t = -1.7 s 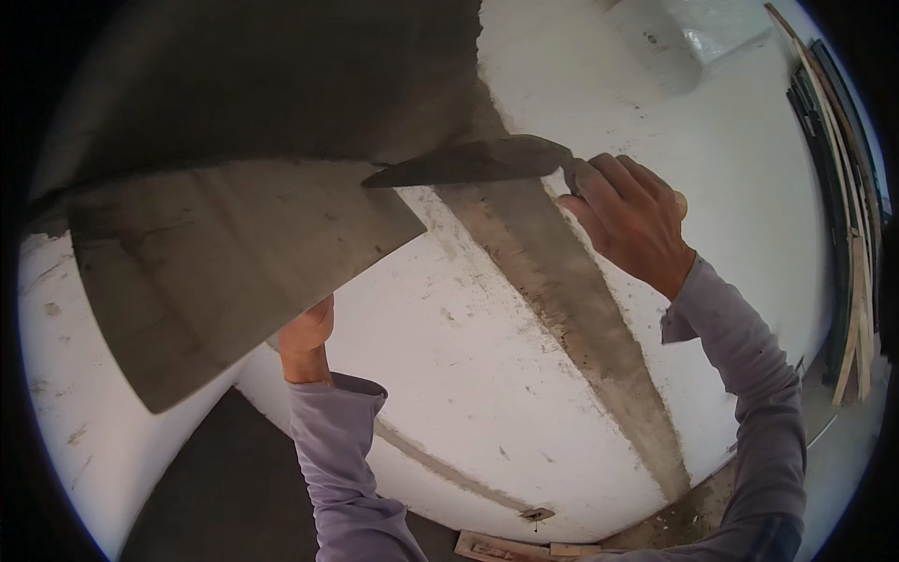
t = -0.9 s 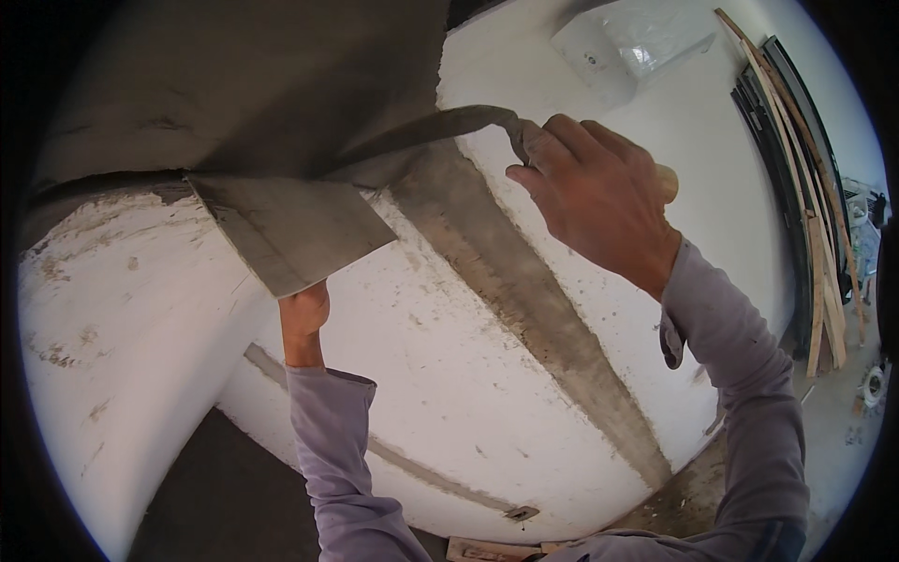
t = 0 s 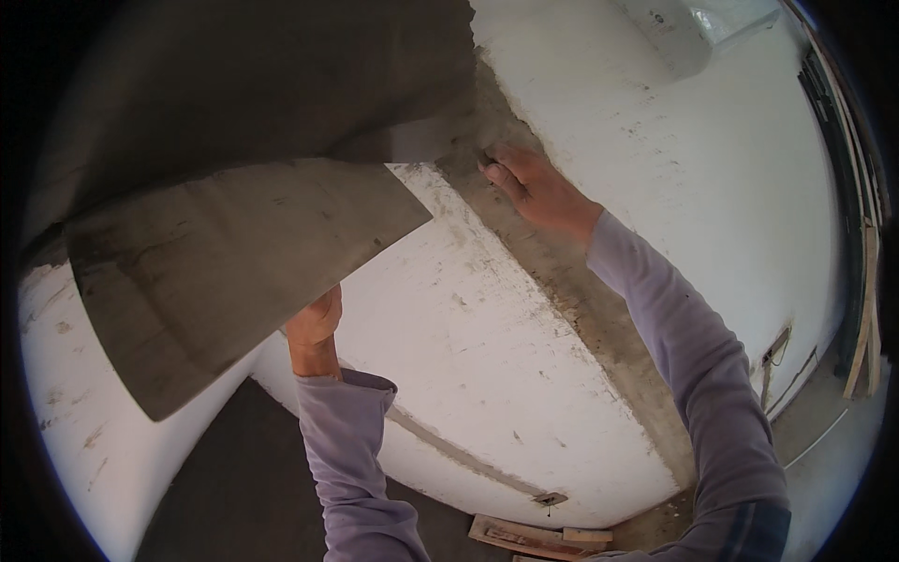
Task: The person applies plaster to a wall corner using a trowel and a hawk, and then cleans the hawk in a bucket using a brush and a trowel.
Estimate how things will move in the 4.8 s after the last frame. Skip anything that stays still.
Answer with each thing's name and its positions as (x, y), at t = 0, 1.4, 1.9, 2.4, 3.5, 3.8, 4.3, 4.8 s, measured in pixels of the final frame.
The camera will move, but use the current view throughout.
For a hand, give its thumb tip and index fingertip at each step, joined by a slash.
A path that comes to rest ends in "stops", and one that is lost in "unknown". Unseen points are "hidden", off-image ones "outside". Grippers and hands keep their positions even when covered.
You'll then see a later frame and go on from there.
rectangular plastering hawk: (232, 267) (225, 270) (225, 282) (229, 274) (319, 205) stops
pointed trowel with wooden handle: (421, 140) (450, 144) (417, 132) (457, 152) (456, 83) (435, 9) outside (435, 123)
left hand: (322, 266)/(314, 233) (330, 270)/(320, 243) (323, 272)/(316, 243) (329, 267)/(322, 242) (342, 239)/(337, 213) (345, 235)/(343, 230) (344, 235)/(342, 229) (345, 243)/(346, 217)
right hand: (492, 171)/(492, 168) (504, 187)/(508, 175) (484, 175)/(495, 163) (526, 190)/(537, 178) (583, 142)/(609, 114) (647, 71)/(696, 51) (820, 215)/(829, 168) (565, 223)/(569, 214)

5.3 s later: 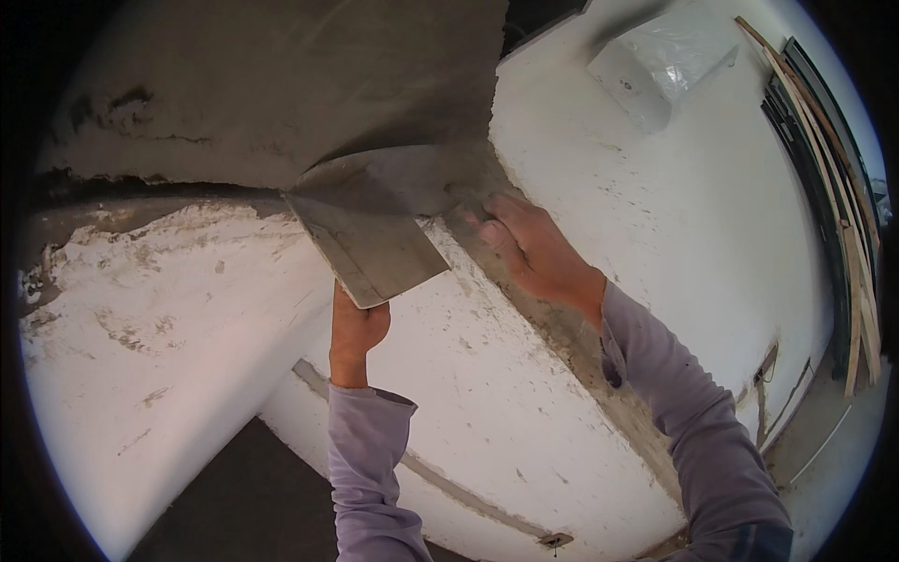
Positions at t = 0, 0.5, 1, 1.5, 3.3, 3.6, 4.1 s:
rectangular plastering hawk: (369, 250) (369, 250) (363, 244) (348, 249) (378, 236) (366, 240) (347, 240)
pointed trowel with wooden handle: (407, 180) (437, 182) (460, 197) (437, 178) (807, 416) (812, 469) (802, 459)
left hand: (380, 286)/(380, 259) (384, 281)/(384, 255) (383, 280)/(384, 261) (379, 281)/(379, 263) (392, 266)/(395, 252) (385, 268)/(386, 256) (376, 275)/(374, 258)
right hand: (484, 227)/(488, 222) (523, 241)/(523, 230) (535, 241)/(547, 234) (510, 218)/(517, 205) (810, 466)/(812, 462) (805, 511)/(804, 513) (801, 504)/(800, 507)

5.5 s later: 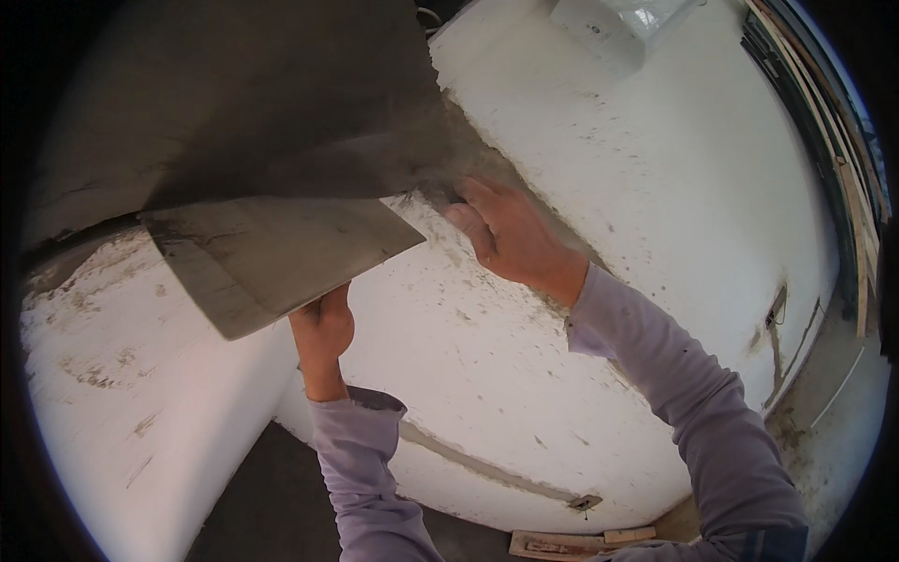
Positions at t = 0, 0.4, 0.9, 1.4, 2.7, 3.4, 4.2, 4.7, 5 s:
rectangular plastering hawk: (274, 257) (253, 262) (261, 267) (297, 242) (333, 226) (301, 237) (207, 277) (265, 476) (497, 460)
pointed trowel with wooden handle: (386, 166) (407, 173) (477, 175) (423, 125) outside (845, 364) (833, 418) (831, 435) (825, 448)
left hand: (340, 269)/(339, 254) (339, 268)/(338, 253) (336, 273)/(334, 255) (343, 268)/(341, 250) (359, 255)/(359, 244) (341, 261)/(339, 246) (283, 304)/(270, 284) (358, 476)/(329, 461) (516, 494)/(499, 464)
right hand: (453, 215)/(465, 204) (468, 207)/(474, 201) (554, 202)/(566, 180) (543, 158)/(567, 149) (722, 39)/outside (849, 429)/(851, 426) (833, 472)/(835, 475) (823, 492)/(829, 490) (814, 509)/(819, 513)

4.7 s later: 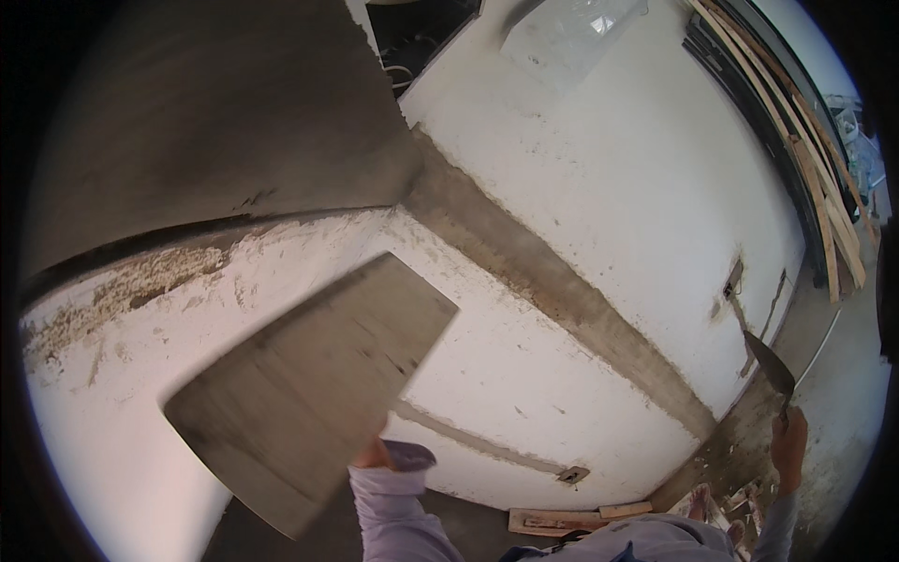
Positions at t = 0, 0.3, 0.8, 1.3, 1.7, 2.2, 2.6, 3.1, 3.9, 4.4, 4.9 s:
rectangular plastering hawk: (309, 386) (468, 397) (591, 444) (567, 431) (546, 420) (517, 403) (384, 376) (284, 303) (255, 275) (256, 275) (244, 288)
pointed trowel with wooden handle: (774, 370) (764, 376) (755, 417) (605, 491) (599, 473) (681, 466) (752, 449) (767, 459) (770, 467) (602, 288) (371, 195)
left hand: (371, 383)/(354, 367) (486, 423)/(471, 401) (577, 452)/(580, 449) (591, 477)/(598, 478) (592, 462)/(597, 465) (514, 414)/(522, 417) (393, 362)/(392, 356) (326, 288)/(313, 280) (304, 266)/(284, 256) (305, 265)/(289, 253) (305, 258)/(275, 248)
right hand: (781, 421)/(788, 418) (770, 432)/(778, 436) (748, 463)/(746, 475) (719, 488)/(719, 494) (710, 483)/(715, 480) (712, 483)/(717, 469) (728, 503)/(735, 486) (756, 491)/(754, 496) (752, 498)/(753, 495) (658, 349)/(660, 326) (457, 240)/(461, 230)

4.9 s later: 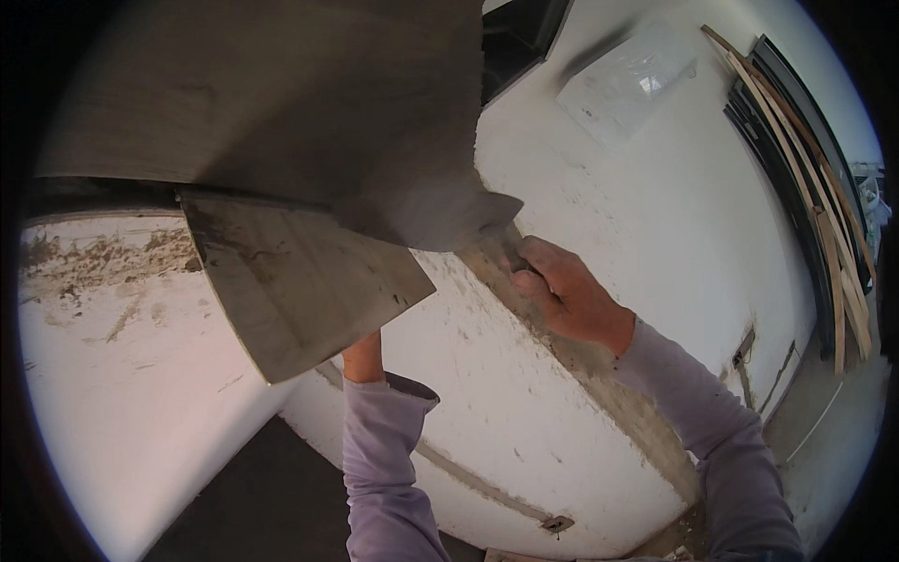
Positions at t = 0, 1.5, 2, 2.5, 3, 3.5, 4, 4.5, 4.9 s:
rectangular plastering hawk: (295, 281) (321, 268) (290, 266) (330, 459) (672, 425) (712, 448) (733, 444) (762, 453) (798, 482)
pointed trowel with wooden handle: (442, 218) (687, 127) (790, 411) (782, 441) (786, 482) (749, 469) (752, 486) (731, 549) outside
left hand: (362, 265)/(335, 249) (351, 270)/(319, 254) (346, 265)/(319, 249) (410, 435)/(382, 419) (652, 427)/(672, 420) (700, 437)/(718, 434) (714, 444)/(728, 445) (748, 450)/(761, 452) (784, 477)/(794, 481)
right hand: (519, 276)/(520, 268) (750, 252)/(759, 225) (786, 465)/(791, 463) (770, 500)/(774, 498) (791, 537)/(770, 545) (762, 518)/(732, 533) (754, 543)/(728, 551) outside unknown

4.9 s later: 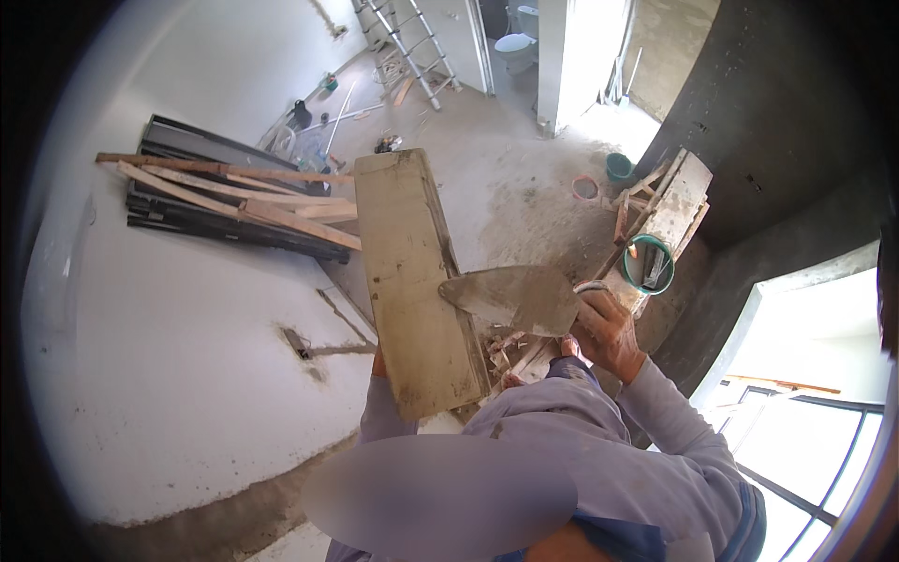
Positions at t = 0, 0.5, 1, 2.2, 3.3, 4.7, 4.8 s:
rectangular plastering hawk: (419, 281) (487, 255) (541, 310) (635, 256) (545, 230) (491, 279) (482, 270)
pointed trowel with wooden handle: (523, 299) (593, 290) (654, 309) (601, 326) (599, 315) (619, 306) (620, 302)
left hand: (408, 299)/(416, 287) (472, 274)/(478, 267) (534, 309)/(534, 307) (631, 257)/(633, 262) (550, 241)/(555, 239) (477, 278)/(500, 272) (469, 279)/(493, 272)
right hand: (574, 325)/(573, 305) (639, 312)/(641, 294) (653, 341)/(659, 335) (594, 348)/(595, 351) (603, 346)/(607, 337) (626, 340)/(632, 328) (628, 338)/(634, 326)

